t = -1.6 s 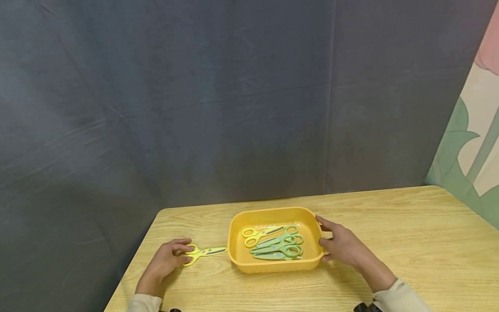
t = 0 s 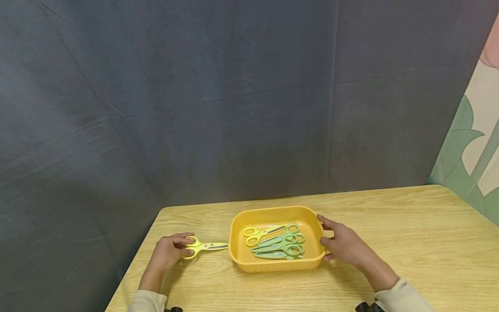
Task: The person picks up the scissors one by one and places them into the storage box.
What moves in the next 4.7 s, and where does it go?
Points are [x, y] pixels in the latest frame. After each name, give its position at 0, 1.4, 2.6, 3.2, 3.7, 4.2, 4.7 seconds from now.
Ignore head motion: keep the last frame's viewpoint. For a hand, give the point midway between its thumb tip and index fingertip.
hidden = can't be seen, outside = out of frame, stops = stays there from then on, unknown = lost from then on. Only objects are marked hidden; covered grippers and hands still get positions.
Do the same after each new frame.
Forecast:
yellow scissors: [203, 246] [203, 241] [203, 236] [202, 233] [205, 231] [209, 230] [213, 231]
left hand: [200, 249] [200, 244] [198, 238] [198, 236] [201, 234] [204, 233] [208, 234]

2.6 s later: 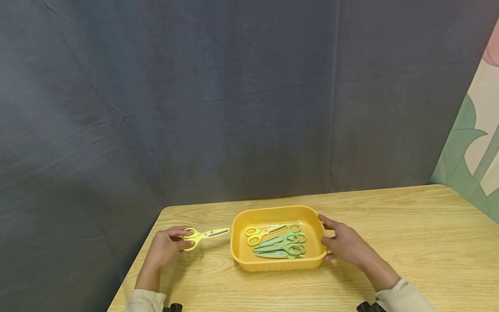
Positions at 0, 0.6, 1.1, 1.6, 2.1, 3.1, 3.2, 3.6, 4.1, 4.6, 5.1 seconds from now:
yellow scissors: [204, 235] [204, 232] [206, 230] [210, 229] [214, 230] [225, 232] [226, 232] [230, 234] [235, 235] [241, 237] [245, 239]
left hand: [200, 238] [200, 235] [202, 233] [206, 232] [209, 233] [221, 234] [222, 235] [227, 236] [232, 237] [237, 239] [241, 240]

